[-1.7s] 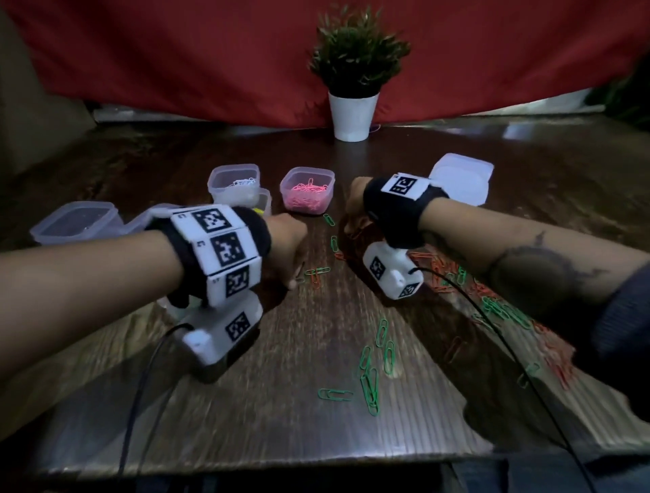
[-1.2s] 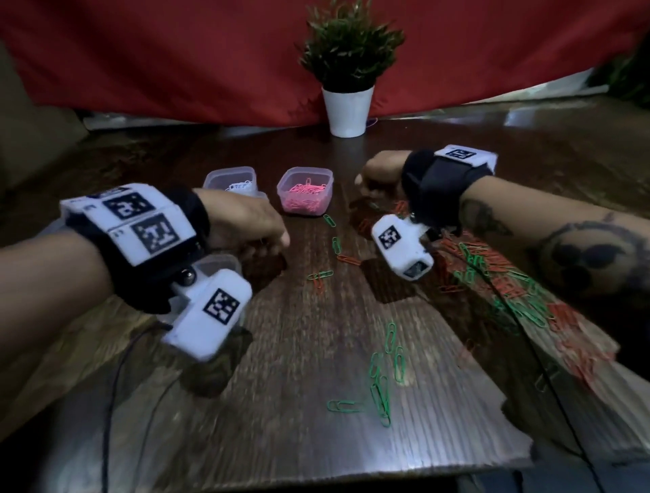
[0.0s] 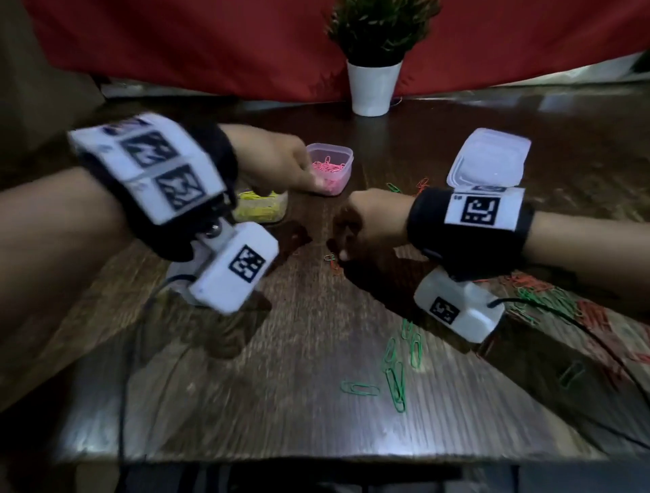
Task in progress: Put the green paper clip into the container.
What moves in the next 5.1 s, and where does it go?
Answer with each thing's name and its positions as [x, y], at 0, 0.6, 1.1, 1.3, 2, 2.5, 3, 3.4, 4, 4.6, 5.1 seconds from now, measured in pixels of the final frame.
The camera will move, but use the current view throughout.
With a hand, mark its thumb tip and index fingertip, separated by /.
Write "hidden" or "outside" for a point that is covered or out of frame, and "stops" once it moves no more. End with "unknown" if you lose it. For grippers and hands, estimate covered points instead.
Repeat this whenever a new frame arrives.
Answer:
small bunch of green paper clips: [394, 378] [394, 378] [394, 378] [394, 378] [394, 378] [390, 361] [390, 363] [279, 266] [225, 266] hidden hidden
few green paper clips: [411, 342] [411, 342] [411, 342] [411, 342] [411, 342] [409, 344] [408, 346] [410, 349] [404, 357] hidden hidden
left hand: [325, 187]/[308, 194] [224, 251]/[224, 244] [188, 227]/[184, 225] [269, 252]/[257, 243] [375, 384]/[407, 304] [381, 373]/[385, 352] [384, 362]/[386, 360] [272, 271]/[273, 263] [225, 255]/[214, 240] [255, 266]/[245, 243] [289, 235]/[266, 203]
right hand: [337, 256]/[342, 246] [362, 238]/[373, 239] [232, 186]/[234, 191] [420, 145]/[415, 154] [380, 411]/[392, 327] [377, 376]/[376, 325] [395, 359]/[412, 356] [398, 358]/[428, 360] [402, 361]/[417, 351] [253, 248]/[259, 225] [518, 199]/[501, 195]

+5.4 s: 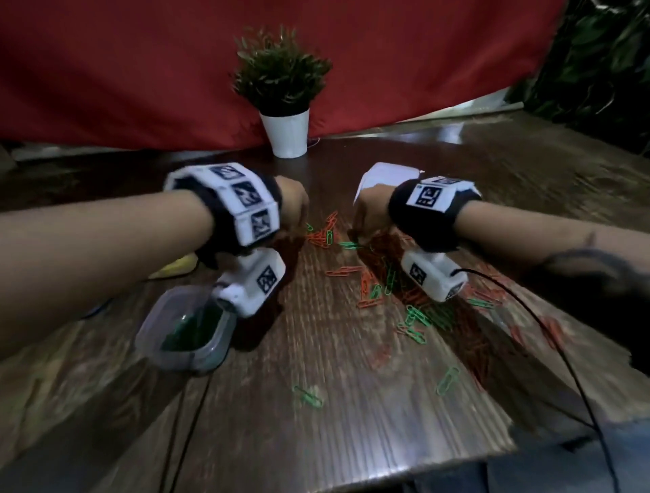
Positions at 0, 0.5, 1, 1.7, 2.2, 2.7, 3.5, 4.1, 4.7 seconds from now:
handful of green paper clips: hidden hidden [373, 222] [391, 204] hidden hidden hidden [434, 226] [445, 238]
left hand: [295, 221]/[300, 220] [304, 236]/[298, 235] [320, 210]/[320, 222] [322, 223]/[318, 228] [346, 241]/[337, 231] [334, 209]/[328, 213] [390, 255]/[394, 244] [417, 278]/[378, 274] [392, 276]/[384, 279]
right hand: [355, 241]/[357, 232] [349, 239]/[352, 233] [371, 211]/[367, 213] [392, 205]/[386, 206] [354, 242]/[358, 238] [380, 218]/[384, 222] [397, 249]/[398, 239] [438, 231]/[455, 229] [448, 245]/[458, 245]

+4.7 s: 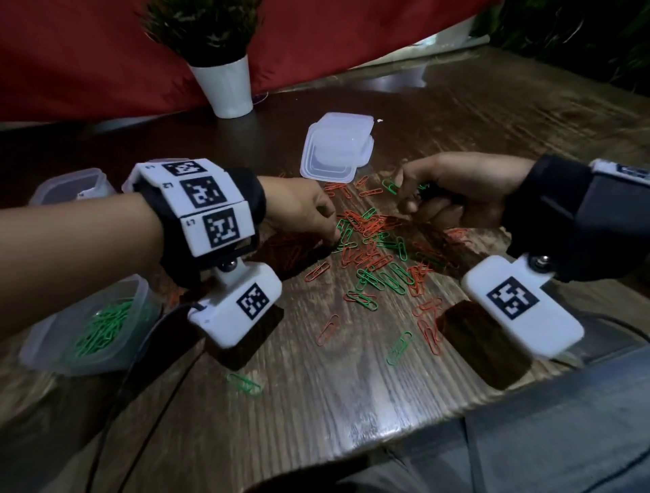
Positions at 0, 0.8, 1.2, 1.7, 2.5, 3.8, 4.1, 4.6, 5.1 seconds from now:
handful of green paper clips: [392, 188] [355, 268] [335, 279] hidden hidden [245, 299] [217, 322] [167, 329] [130, 336]
orange paper clip: hidden hidden hidden hidden hidden hidden [222, 322] [135, 356] hidden
left hand: [341, 238]/[330, 242] [389, 255]/[344, 265] [358, 227]/[355, 254] [373, 258]/[385, 251] [387, 290]/[393, 269] [231, 328]/[234, 294] [99, 336]/[138, 290] [105, 417]/[116, 370] outside
right hand: [397, 197]/[405, 195] [387, 206]/[347, 241] [351, 235]/[320, 238] [489, 209]/[500, 215] [482, 208]/[490, 232] [261, 245]/[211, 262] [230, 270]/[182, 306] [169, 273]/[76, 291] [121, 278]/[47, 310]

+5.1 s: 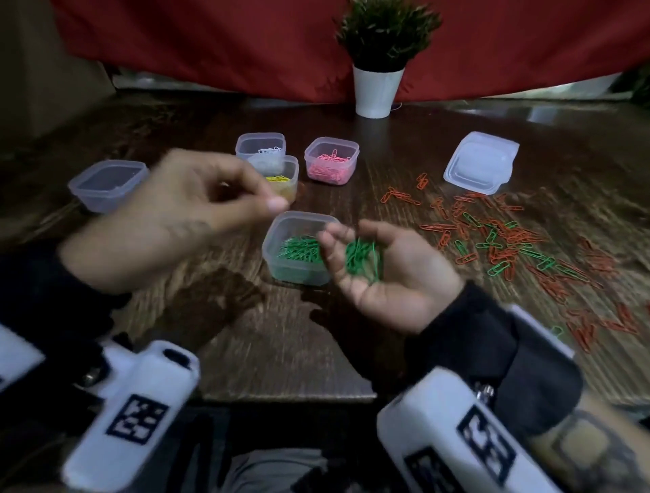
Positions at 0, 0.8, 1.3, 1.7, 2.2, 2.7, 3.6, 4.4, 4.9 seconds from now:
left hand: [293, 204]/[285, 212] [413, 227]/[409, 234] [458, 254]/[452, 244] [461, 241]/[471, 236] [456, 236]/[462, 230] [465, 224]/[464, 216] [433, 200]/[440, 214] [503, 191]/[480, 205] [513, 271]/[491, 258]
right hand: [355, 214]/[329, 219] [622, 138]/[596, 143] [544, 248]/[519, 244] [489, 243]/[478, 240] [489, 246]/[483, 238] [494, 218]/[503, 230] [511, 215]/[501, 222] [538, 204]/[526, 200] [578, 196]/[562, 207]

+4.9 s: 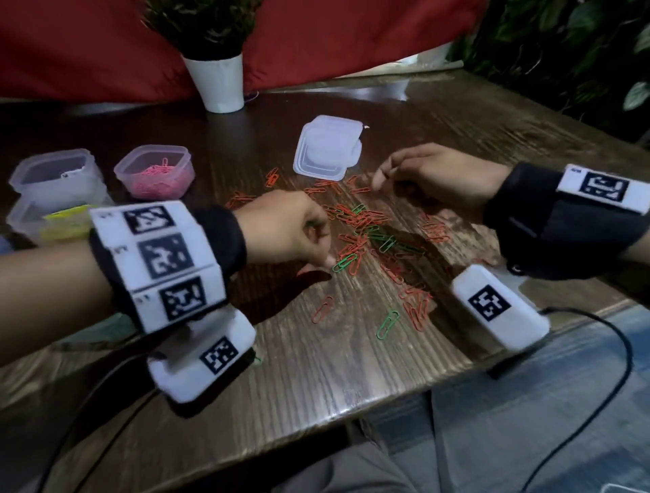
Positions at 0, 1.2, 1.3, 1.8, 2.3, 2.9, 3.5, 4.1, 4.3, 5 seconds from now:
green paper clip: [343, 263] [308, 194] [305, 195] [159, 227] [58, 251] hidden hidden hidden hidden hidden
green paper clip: hidden [359, 238] [357, 234] [284, 216] hidden hidden hidden hidden hidden hidden
left hand: [346, 264]/[325, 254] [288, 199]/[280, 207] [285, 199]/[277, 207] [137, 252]/[126, 280] [92, 286]/[68, 277] [130, 232]/[140, 223] [329, 214]/[335, 207] [327, 217]/[329, 209] [326, 216]/[328, 208] [362, 238]/[361, 228]
right hand: [393, 173]/[377, 189] [368, 238]/[367, 229] [363, 231]/[370, 226] [299, 231]/[306, 238] [78, 256]/[96, 256] [300, 150]/[296, 151] [371, 191]/[352, 193] [354, 209]/[348, 201] [360, 206]/[368, 206] [401, 255]/[399, 242]

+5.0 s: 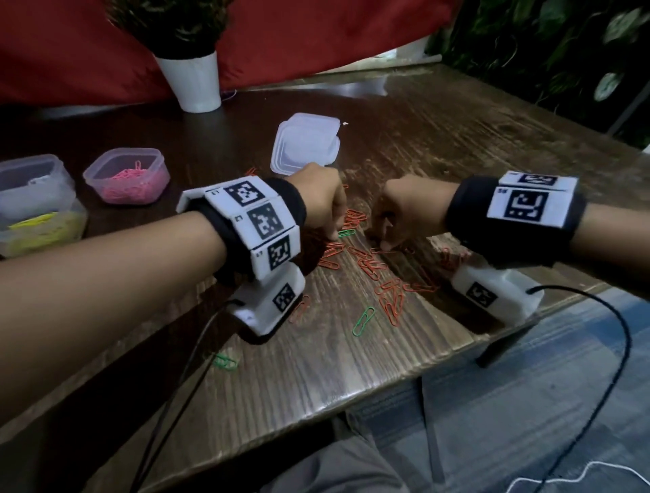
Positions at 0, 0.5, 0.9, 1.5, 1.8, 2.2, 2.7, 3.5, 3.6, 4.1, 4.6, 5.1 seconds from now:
green paper clip: [345, 233] [323, 216] [207, 248] [36, 266] hidden hidden hidden hidden hidden hidden hidden hidden
green paper clip: hidden hidden [287, 233] hidden hidden hidden hidden [281, 211] [246, 213] hidden hidden hidden
left hand: [339, 235]/[338, 225] [312, 220]/[311, 217] [197, 259]/[208, 257] [34, 269]/[31, 270] [36, 280]/[29, 264] [221, 365]/[225, 341] [204, 321]/[189, 321] [57, 299]/[20, 296] [52, 302]/[8, 306] [10, 298]/outside [211, 262]/[196, 229] [247, 237]/[197, 222]
right hand: [378, 251]/[376, 238] [382, 216]/[390, 220] [354, 324]/[357, 310] [187, 237]/[192, 253] [50, 260]/[65, 257] [303, 230]/[293, 231] [299, 206]/[287, 203] [295, 205]/[286, 205] [257, 206]/[242, 206] [173, 141]/[167, 141] [213, 181]/[241, 170] [312, 184]/[309, 162]

